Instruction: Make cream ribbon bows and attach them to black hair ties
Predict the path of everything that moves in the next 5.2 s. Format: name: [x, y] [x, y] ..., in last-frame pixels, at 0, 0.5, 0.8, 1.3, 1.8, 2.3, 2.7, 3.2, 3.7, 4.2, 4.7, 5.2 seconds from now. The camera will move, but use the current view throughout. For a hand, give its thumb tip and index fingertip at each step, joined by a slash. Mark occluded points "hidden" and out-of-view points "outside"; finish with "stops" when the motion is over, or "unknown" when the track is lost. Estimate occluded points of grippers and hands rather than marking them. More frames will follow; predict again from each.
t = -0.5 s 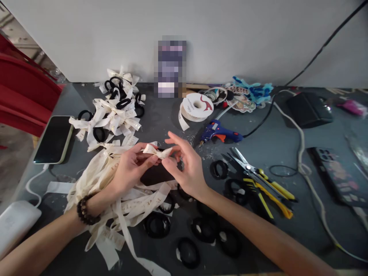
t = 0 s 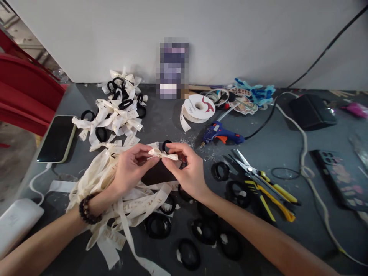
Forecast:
cream ribbon bow on black hair tie: [163, 154] [161, 153] [161, 151] [159, 153] [157, 157] [155, 156] [155, 158] [158, 157] stops
left hand: [160, 159]/[155, 154] [162, 159]/[153, 155] [162, 158]/[153, 154] [160, 157]/[150, 152] [164, 163]/[155, 156] [162, 163]/[146, 157] [162, 162]/[158, 154] [160, 160]/[154, 152] [162, 163]/[157, 156] [161, 160]/[155, 160] stops
right hand: [164, 159]/[165, 147] [163, 157]/[163, 153] [163, 156]/[164, 151] [165, 155]/[165, 154] [162, 162]/[161, 163] [164, 161]/[162, 163] [164, 160]/[164, 161] [169, 158]/[169, 160] [163, 161]/[162, 159] stops

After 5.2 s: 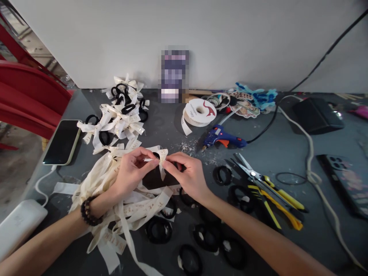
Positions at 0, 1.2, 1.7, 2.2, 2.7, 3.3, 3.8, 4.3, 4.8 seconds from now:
left hand: [160, 160]/[155, 162] [156, 160]/[153, 147] [165, 169]/[163, 165] [163, 164]/[157, 154] [158, 158]/[155, 150] [154, 155]/[153, 144] [163, 165]/[159, 161] [162, 167]/[159, 166] [164, 169]/[160, 166]
right hand: [163, 163]/[162, 165] [168, 160]/[163, 159] [170, 162]/[167, 159] [168, 163]/[171, 144] [162, 166]/[166, 151] [167, 162]/[169, 157] [165, 166]/[166, 161] [164, 166]/[163, 165] [167, 165]/[165, 165]

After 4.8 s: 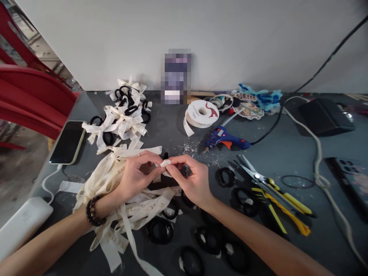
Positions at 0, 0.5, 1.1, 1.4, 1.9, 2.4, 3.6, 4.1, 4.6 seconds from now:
left hand: [166, 169]/[162, 166] [166, 169]/[164, 168] [164, 168]/[161, 167] [165, 168]/[162, 168] [163, 166]/[161, 162] [164, 167]/[164, 165] [165, 167]/[161, 167] [162, 164]/[158, 166] [159, 164]/[157, 157]
right hand: [168, 166]/[167, 165] [168, 165]/[167, 165] [166, 166]/[169, 159] [168, 164]/[170, 160] [167, 164]/[170, 161] [166, 165]/[169, 162] [168, 164]/[170, 158] [165, 167]/[169, 157] [164, 169]/[165, 158]

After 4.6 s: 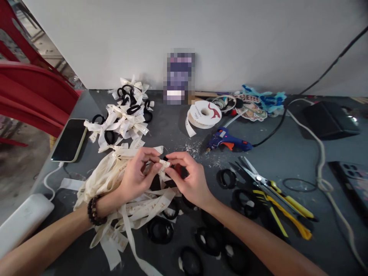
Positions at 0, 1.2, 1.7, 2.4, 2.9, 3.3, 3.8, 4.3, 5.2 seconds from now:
left hand: [160, 164]/[158, 156] [167, 170]/[165, 154] [167, 169]/[164, 164] [166, 165]/[165, 162] [163, 164]/[161, 165] [164, 164]/[163, 162] [166, 166]/[162, 165] [167, 169]/[166, 168] [168, 172]/[163, 171]
right hand: [165, 169]/[167, 158] [172, 162]/[173, 153] [173, 162]/[175, 153] [169, 163]/[173, 153] [167, 165]/[170, 156] [168, 166]/[169, 156] [169, 165]/[171, 156] [169, 165]/[170, 157] [166, 167]/[168, 158]

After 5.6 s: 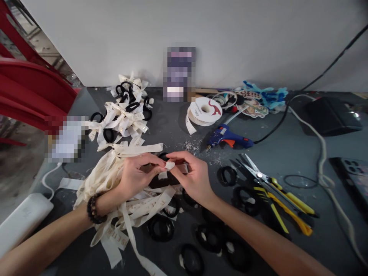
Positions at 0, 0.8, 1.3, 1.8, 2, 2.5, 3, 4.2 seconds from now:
left hand: [167, 168]/[165, 167] [169, 171]/[166, 170] [169, 167]/[163, 167] [168, 168]/[163, 164] [167, 166]/[160, 163] [163, 165]/[158, 157] [164, 163]/[162, 161] [169, 170]/[163, 168]
right hand: [167, 164]/[166, 158] [168, 163]/[165, 161] [166, 164]/[167, 166] [167, 163]/[168, 166] [167, 163]/[168, 165] [166, 165]/[166, 165] [168, 163]/[170, 165] [166, 164]/[167, 166]

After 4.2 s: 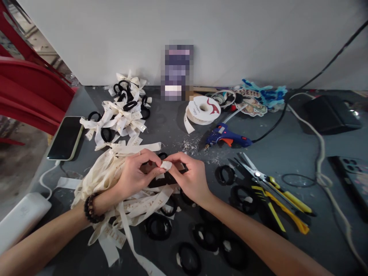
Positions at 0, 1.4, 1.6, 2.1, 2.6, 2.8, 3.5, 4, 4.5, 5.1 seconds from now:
cream ribbon bow on black hair tie: [165, 164] [166, 164] [167, 165] [165, 164] [161, 165] [163, 164] [161, 163] [160, 163] [161, 157] [162, 157]
left hand: [167, 169]/[161, 167] [166, 166]/[166, 163] [165, 166]/[166, 162] [164, 165]/[164, 164] [163, 164]/[159, 165] [163, 164]/[161, 164] [163, 166]/[160, 156] [162, 166]/[160, 152] [164, 163]/[157, 147] [162, 163]/[155, 145]
right hand: [163, 164]/[164, 165] [165, 161]/[167, 162] [165, 162]/[167, 162] [165, 162]/[164, 163] [166, 163]/[162, 161] [162, 167]/[162, 162] [164, 163]/[164, 166] [164, 163]/[163, 164] [173, 157]/[174, 157] [164, 161]/[164, 156]

